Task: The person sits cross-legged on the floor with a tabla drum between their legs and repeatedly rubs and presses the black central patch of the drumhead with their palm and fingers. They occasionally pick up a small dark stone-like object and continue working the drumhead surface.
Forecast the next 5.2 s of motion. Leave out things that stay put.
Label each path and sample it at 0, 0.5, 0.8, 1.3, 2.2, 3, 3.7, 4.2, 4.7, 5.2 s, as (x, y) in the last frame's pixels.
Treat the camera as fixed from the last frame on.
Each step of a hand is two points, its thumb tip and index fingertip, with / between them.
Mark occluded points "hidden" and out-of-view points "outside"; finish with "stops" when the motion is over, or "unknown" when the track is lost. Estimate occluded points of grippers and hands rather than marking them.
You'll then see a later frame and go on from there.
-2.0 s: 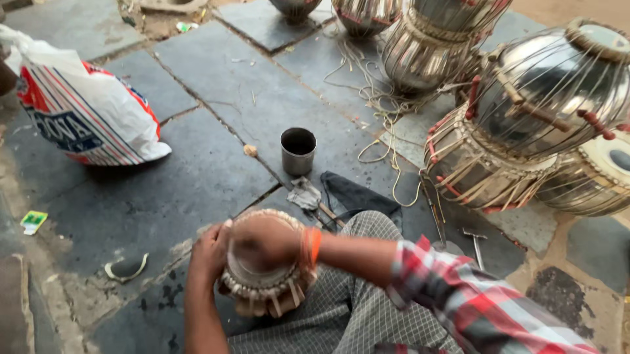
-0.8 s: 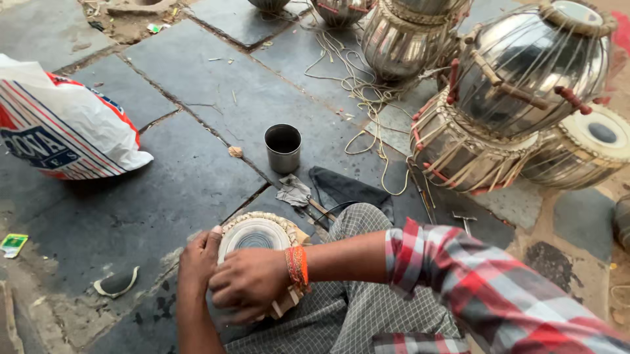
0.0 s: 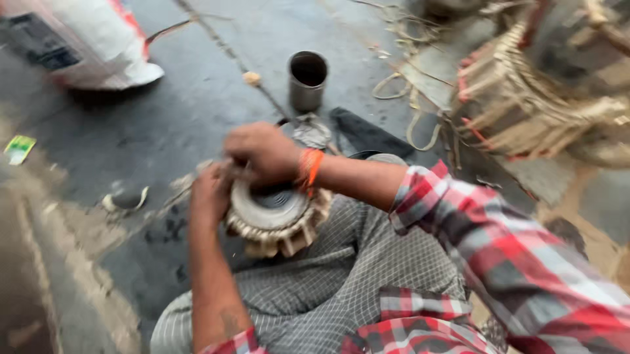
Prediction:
small tabla drum with cream lacing: (276, 205) (269, 204) (267, 205) (273, 208) (275, 201) (288, 203) (290, 199) (266, 181) (266, 182) (269, 176)
left hand: (236, 164)/(235, 169) (226, 167)/(221, 172) (223, 173)/(218, 176) (242, 186)/(233, 175) (228, 156)/(230, 167) (235, 182)/(235, 191) (270, 158)/(270, 146) (243, 133)/(244, 132) (271, 113)/(241, 120) (265, 116)/(237, 127)
right hand: (232, 175)/(236, 164) (237, 225)/(225, 207) (227, 206)/(227, 190) (225, 199)/(231, 186) (244, 193)/(247, 179) (260, 229)/(241, 205) (304, 232)/(306, 155) (289, 207)/(288, 137) (284, 200)/(279, 131) (288, 201)/(280, 134)

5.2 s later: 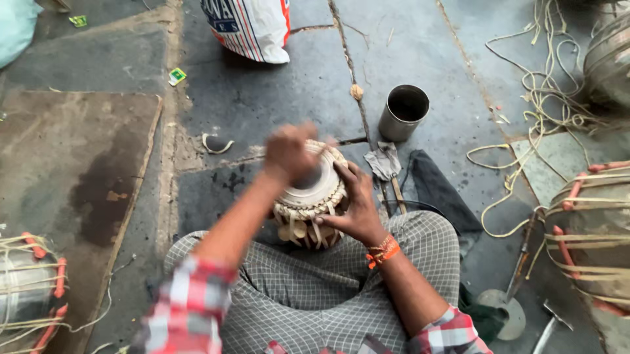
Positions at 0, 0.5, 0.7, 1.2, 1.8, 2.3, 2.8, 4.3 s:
left hand: (331, 144)/(307, 142) (345, 173)/(332, 170) (323, 151)/(316, 154) (327, 159)/(318, 161) (334, 156)/(324, 151) (333, 156)/(321, 142) (333, 149)/(315, 145) (334, 149)/(321, 145)
right hand: (315, 220)/(336, 163) (319, 222)/(342, 169) (319, 226)/(340, 173) (322, 224)/(342, 174) (320, 225)/(340, 171) (321, 225)/(341, 174) (320, 228)/(341, 176) (325, 225)/(346, 172)

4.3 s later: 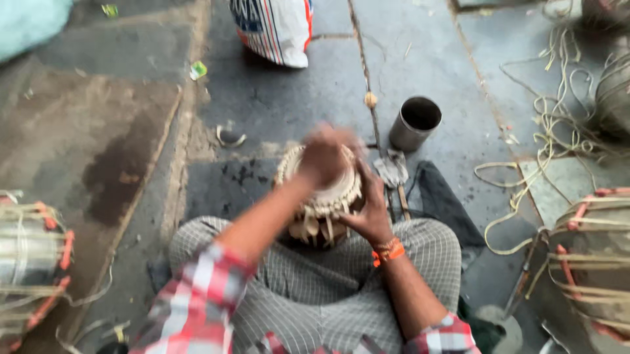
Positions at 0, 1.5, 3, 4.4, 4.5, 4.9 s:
small tabla drum with cream lacing: (318, 194) (314, 196) (308, 201) (318, 215) stops
small dark polishing stone: hidden hidden hidden (323, 196) (328, 178) hidden
left hand: (349, 139)/(336, 135) (355, 152)/(342, 149) (369, 196)/(352, 180) (323, 153)/(323, 143) (316, 155)/(326, 160) (317, 159)/(328, 160)
right hand: (333, 217)/(360, 164) (332, 229)/(356, 179) (331, 230)/(360, 181) (314, 196)/(327, 188) (315, 187)/(329, 182) (313, 183)/(317, 177)

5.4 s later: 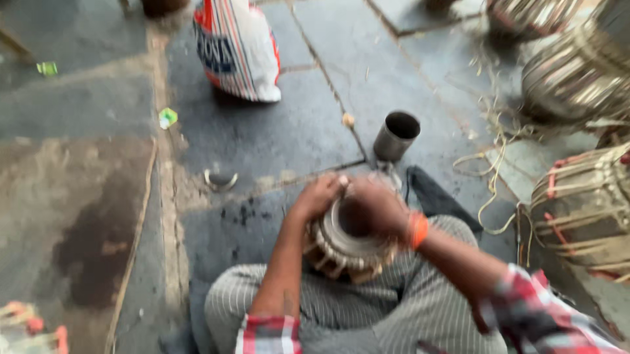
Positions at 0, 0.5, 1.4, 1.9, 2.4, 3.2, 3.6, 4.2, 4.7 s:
small tabla drum with cream lacing: (351, 233) (351, 222) (346, 221) (347, 222) (352, 221) (350, 224) (351, 227) (352, 225) (357, 221)
left hand: (344, 179)/(348, 176) (337, 174)/(343, 176) stops
right hand: (348, 216)/(347, 200) (336, 254)/(348, 235) (361, 243)/(350, 228) (340, 206)/(342, 194) (342, 226)/(338, 214) (338, 217)/(340, 204) (338, 213)/(346, 202) (345, 205)/(352, 193) (354, 249)/(347, 233)

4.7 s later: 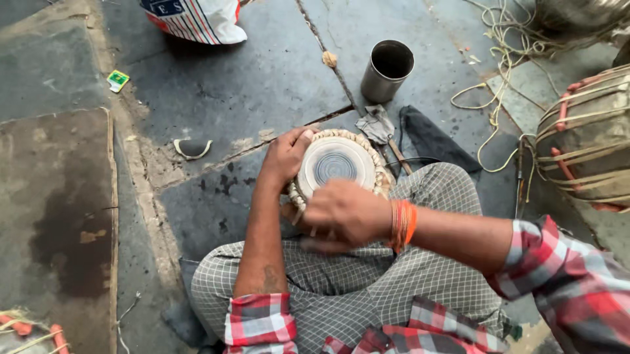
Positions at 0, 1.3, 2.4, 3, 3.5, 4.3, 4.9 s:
left hand: (308, 132)/(313, 131) (317, 132)/(320, 131) (313, 129)/(319, 129) (300, 133)/(316, 134) (310, 140)/(318, 141) stops
right hand: (334, 213)/(325, 198) (325, 179)/(323, 162) (315, 171)/(312, 157) (304, 154)/(306, 140) (310, 181)/(302, 171) (300, 172)/(306, 160) (297, 183)/(300, 164)

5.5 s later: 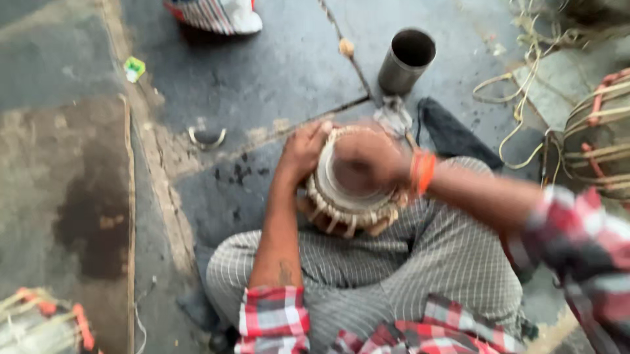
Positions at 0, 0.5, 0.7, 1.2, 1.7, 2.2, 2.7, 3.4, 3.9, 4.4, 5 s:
right hand: (341, 186)/(339, 166) (349, 228)/(340, 212) (340, 177)/(336, 159) (319, 190)/(311, 174) (322, 181)/(308, 165) (321, 189)/(321, 174) (322, 157)/(323, 144) (329, 196)/(322, 186) (324, 152)/(325, 140) (326, 153)/(324, 148) (351, 197)/(353, 184)

